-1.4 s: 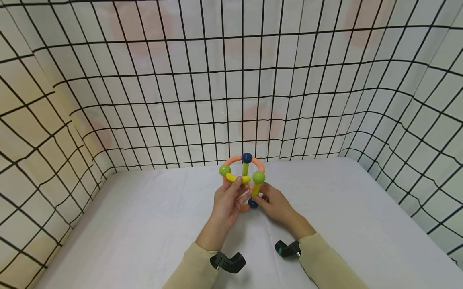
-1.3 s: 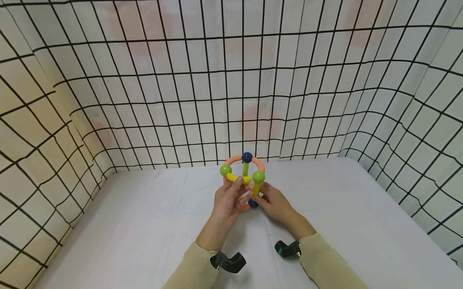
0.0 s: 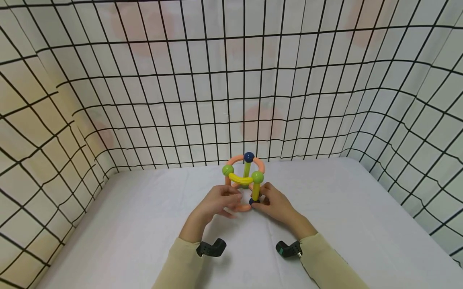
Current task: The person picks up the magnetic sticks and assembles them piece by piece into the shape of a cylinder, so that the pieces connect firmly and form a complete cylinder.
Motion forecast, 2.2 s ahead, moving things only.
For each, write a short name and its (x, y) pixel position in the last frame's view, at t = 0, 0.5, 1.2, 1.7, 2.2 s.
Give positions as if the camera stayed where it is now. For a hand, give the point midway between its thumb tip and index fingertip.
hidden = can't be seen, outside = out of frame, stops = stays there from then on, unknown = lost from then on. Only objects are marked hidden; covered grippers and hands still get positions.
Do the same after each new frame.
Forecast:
left hand: (245, 195) (229, 197) (235, 199) stops

